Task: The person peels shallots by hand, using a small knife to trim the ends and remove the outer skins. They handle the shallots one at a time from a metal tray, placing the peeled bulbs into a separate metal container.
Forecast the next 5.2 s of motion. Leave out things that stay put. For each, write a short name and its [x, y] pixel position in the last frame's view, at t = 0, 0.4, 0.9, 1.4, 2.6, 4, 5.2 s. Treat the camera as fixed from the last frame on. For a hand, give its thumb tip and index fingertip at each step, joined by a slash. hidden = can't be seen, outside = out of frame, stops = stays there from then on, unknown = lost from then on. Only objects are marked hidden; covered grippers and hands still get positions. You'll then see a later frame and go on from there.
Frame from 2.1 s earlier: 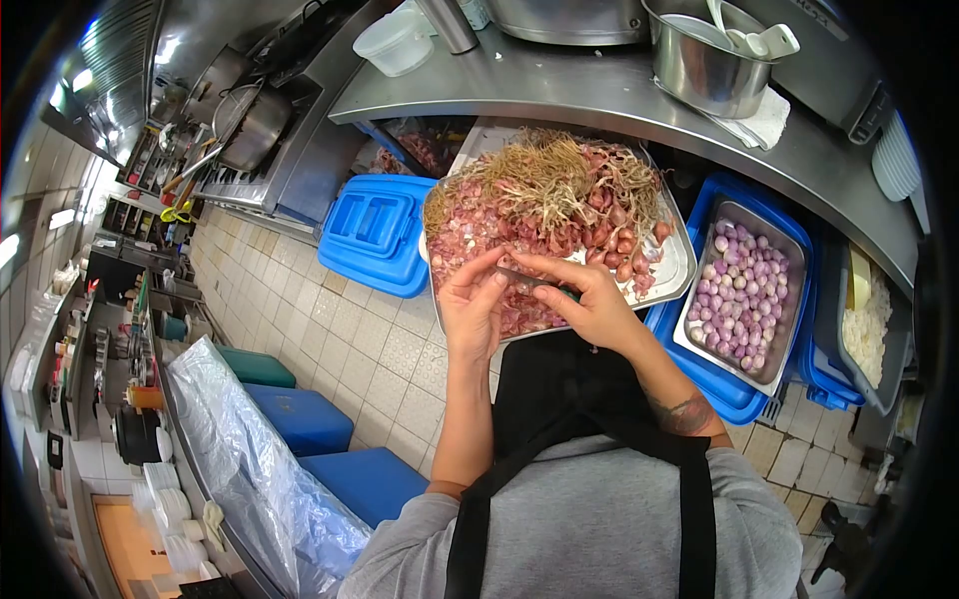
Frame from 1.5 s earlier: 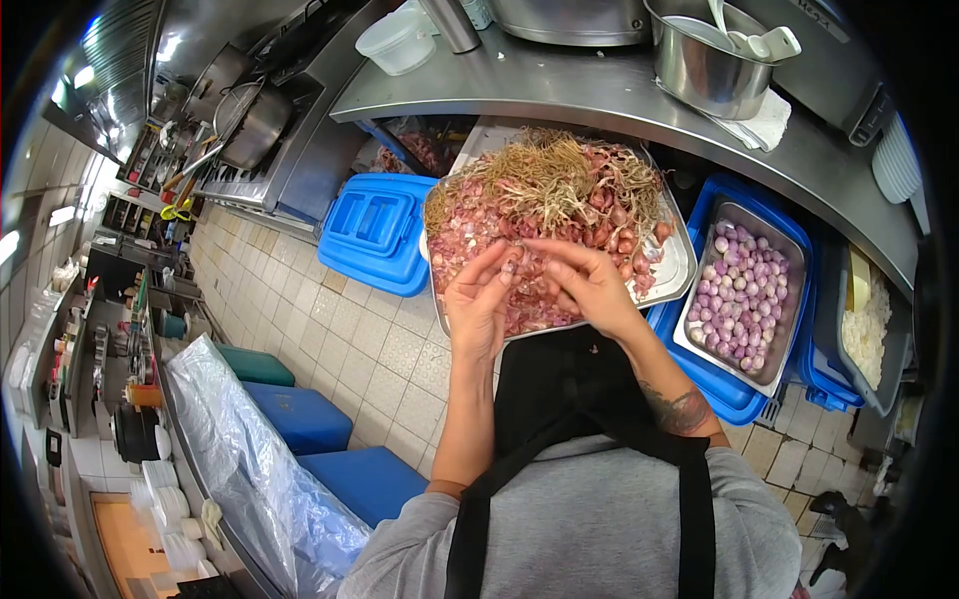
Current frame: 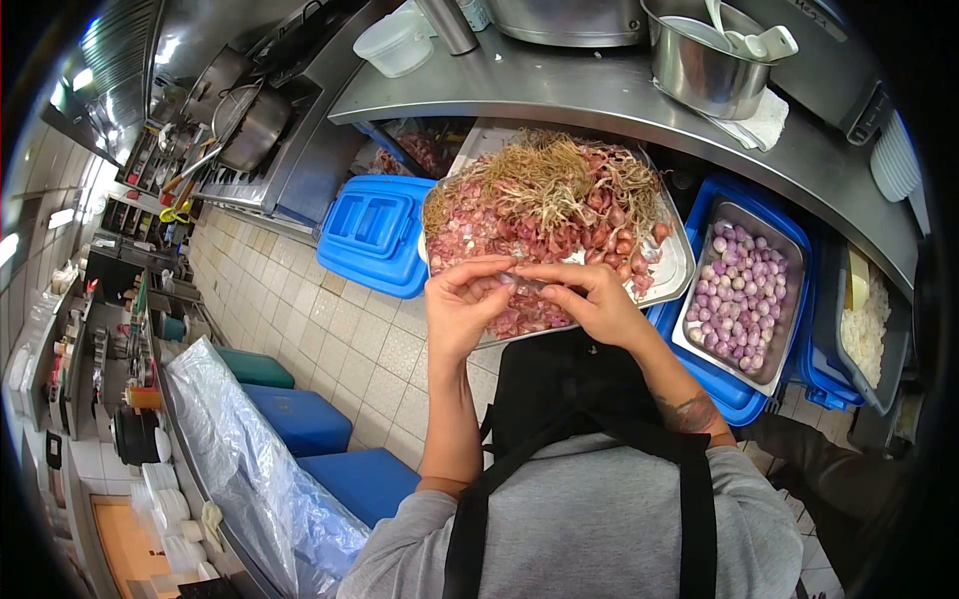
small green-handled knife: [539, 283] [568, 255] [537, 289] [576, 253] [625, 261] [586, 246] hidden
left hand: [510, 289]/[507, 260] [521, 285]/[503, 236] [512, 293]/[509, 254] [521, 287]/[503, 236] [548, 260]/[547, 252] [525, 260]/[518, 247] [557, 248]/[551, 246]
right hand: [546, 293]/[525, 268] [558, 265]/[545, 237] [551, 300]/[530, 275] [569, 263]/[559, 236] [623, 265]/[618, 242] [579, 253]/[575, 246] [588, 247]/[579, 242]

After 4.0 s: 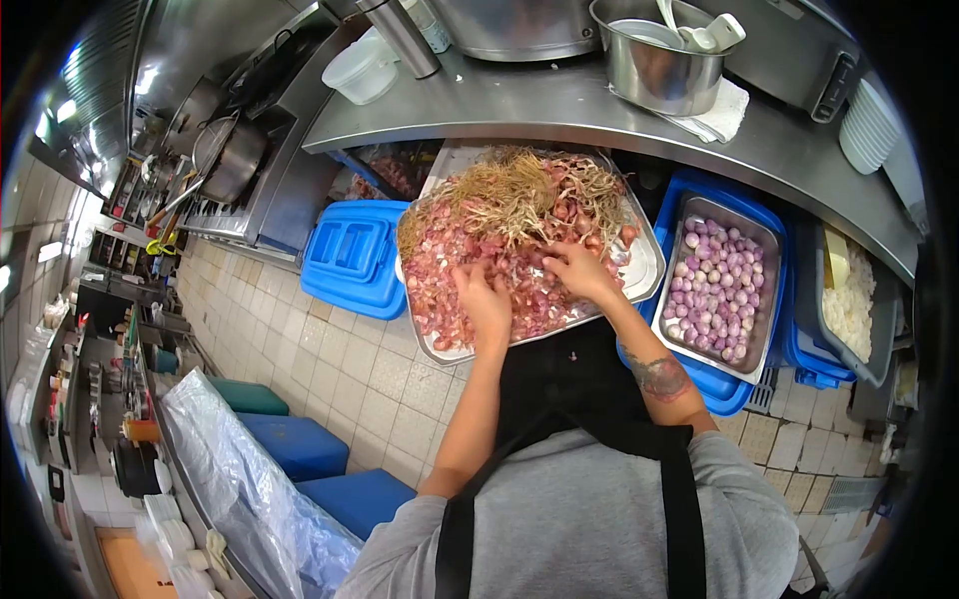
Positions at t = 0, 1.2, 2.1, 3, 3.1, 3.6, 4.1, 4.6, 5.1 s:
small green-handled knife: [553, 256] hidden [542, 284] [549, 276] [543, 269] [498, 287] [495, 291] [504, 279] [525, 264]
round shallot: hidden hidden [507, 275] [498, 270] [488, 272] [477, 279] [478, 292] [482, 270] [477, 285]
left hand: [495, 275]/[487, 262] [526, 260]/[521, 258] [513, 276]/[501, 269] [498, 275]/[492, 259] [479, 275]/[479, 257] [477, 285]/[469, 266] [486, 302]/[474, 284] [482, 280]/[480, 253] [468, 288]/[475, 262]
right hand: [546, 263]/[543, 257] [555, 257]/[546, 253] [529, 273]/[517, 265] [534, 260]/[530, 255] [532, 261]/[527, 252] [503, 296]/[490, 263] [505, 303]/[496, 283] [507, 287]/[498, 267] [516, 273]/[507, 253]

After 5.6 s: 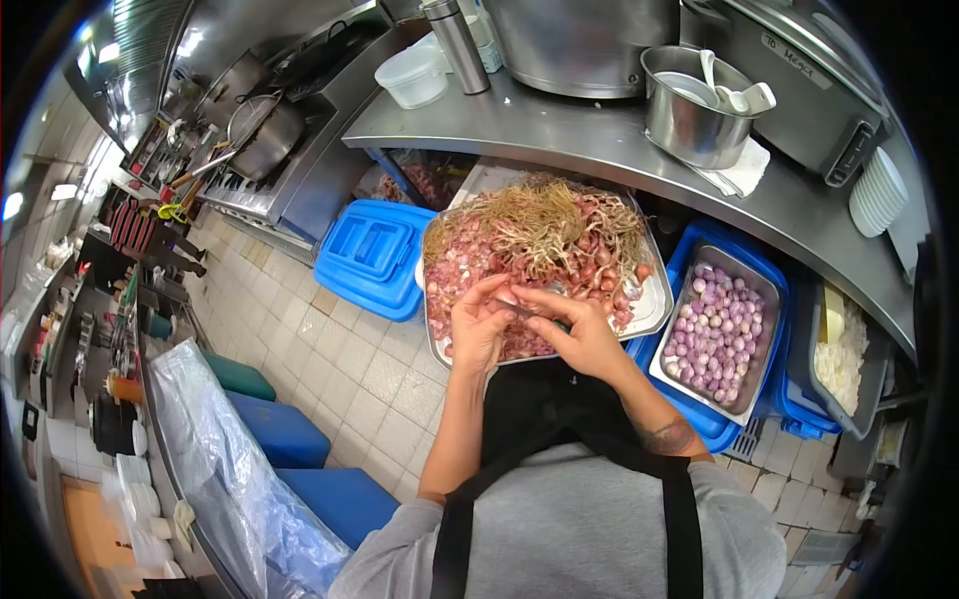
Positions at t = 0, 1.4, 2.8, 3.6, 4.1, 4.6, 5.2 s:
small green-handled knife: [527, 311] [529, 308] [545, 312] [537, 295] stops
round shallot: [503, 305] [508, 303] [509, 299] [511, 291] [507, 288] [506, 289] [499, 286]
left hand: [515, 311]/[503, 276] [517, 313]/[506, 278] [517, 316]/[510, 284] [513, 305]/[500, 276] [509, 301]/[498, 274] [505, 299]/[495, 274] [496, 296]/[492, 265]
right hand: [536, 320]/[525, 289] [540, 318]/[523, 292] [542, 303]/[522, 290] stops

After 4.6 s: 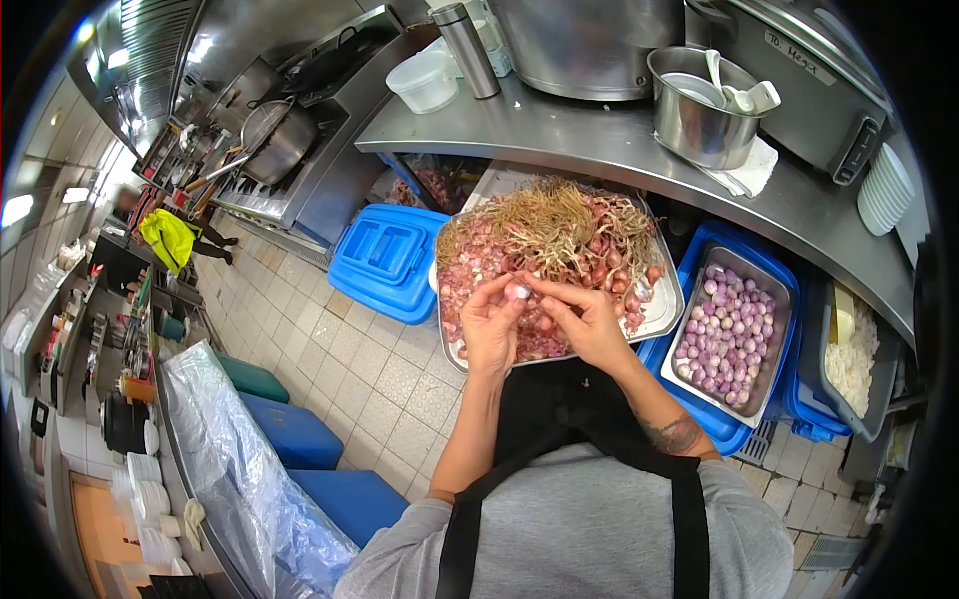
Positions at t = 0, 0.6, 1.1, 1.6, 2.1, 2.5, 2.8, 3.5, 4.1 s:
small green-handled knife: [545, 297] [551, 299] [567, 280] [555, 295] [539, 300] [541, 299] [550, 315] [560, 316] [565, 276]
round shallot: [517, 291] [510, 287] [501, 287] [502, 283] [499, 282] [503, 284] [510, 287] [520, 284] [523, 300]
left hand: [517, 301]/[506, 276] [508, 297]/[503, 267] [496, 294]/[500, 267] [484, 286]/[500, 268] [494, 286]/[496, 269] [509, 288]/[503, 272] [511, 294]/[509, 270] [531, 298]/[517, 266] [526, 310]/[525, 277]
right hand: [544, 306]/[530, 276] [548, 308]/[535, 278] [559, 285]/[545, 264] [548, 300]/[535, 273] [533, 307]/[520, 279] [535, 304]/[527, 284] [548, 295]/[534, 287] [560, 293]/[544, 288] [557, 280]/[550, 267]

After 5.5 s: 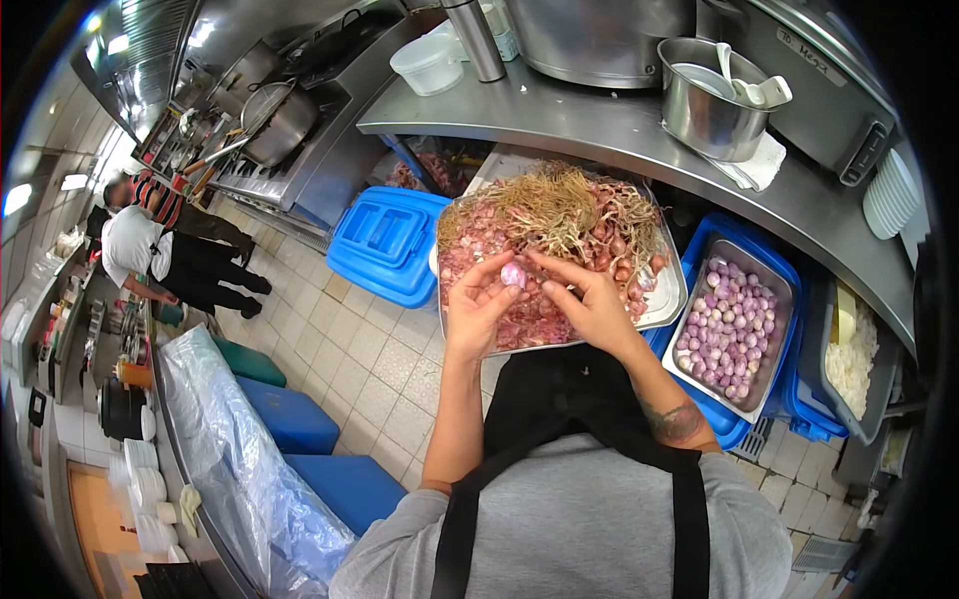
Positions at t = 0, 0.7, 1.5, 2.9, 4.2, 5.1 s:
small green-handled knife: [551, 276] [573, 263] [540, 287] [529, 284] [539, 289] [531, 291]
right hand: [550, 286]/[539, 258] [563, 265]/[552, 243] [540, 294]/[528, 270] [536, 292]/[521, 264] [541, 295]/[525, 266] [536, 302]/[521, 266]

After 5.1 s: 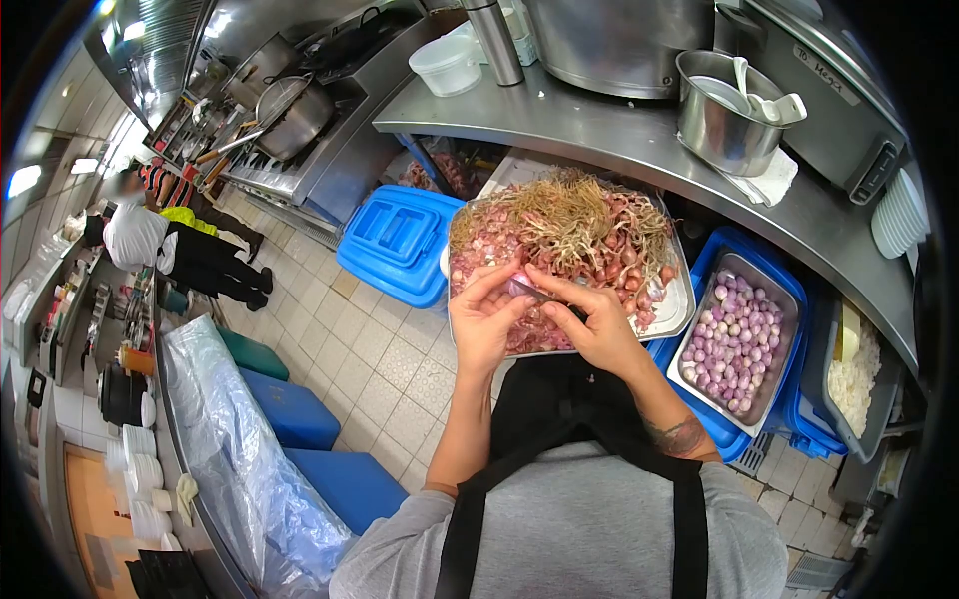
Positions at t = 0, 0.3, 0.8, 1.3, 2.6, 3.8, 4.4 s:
small green-handled knife: [545, 297] [551, 293] [550, 291] [549, 292] [580, 275] [531, 291] [536, 287]
round shallot: [520, 285] [523, 287] [514, 278] [516, 279] [509, 276] stops
left hand: [530, 300]/[515, 263] [532, 303]/[518, 267] [521, 295]/[506, 259] [521, 291]/[510, 259] [511, 286]/[506, 257] [497, 280]/[493, 258] [499, 280]/[498, 263]
right hand: [550, 308]/[537, 271] [554, 299]/[536, 276] [549, 301]/[537, 268] [551, 300]/[535, 270] [574, 277]/[564, 249] [539, 304]/[527, 269] [542, 295]/[526, 274]

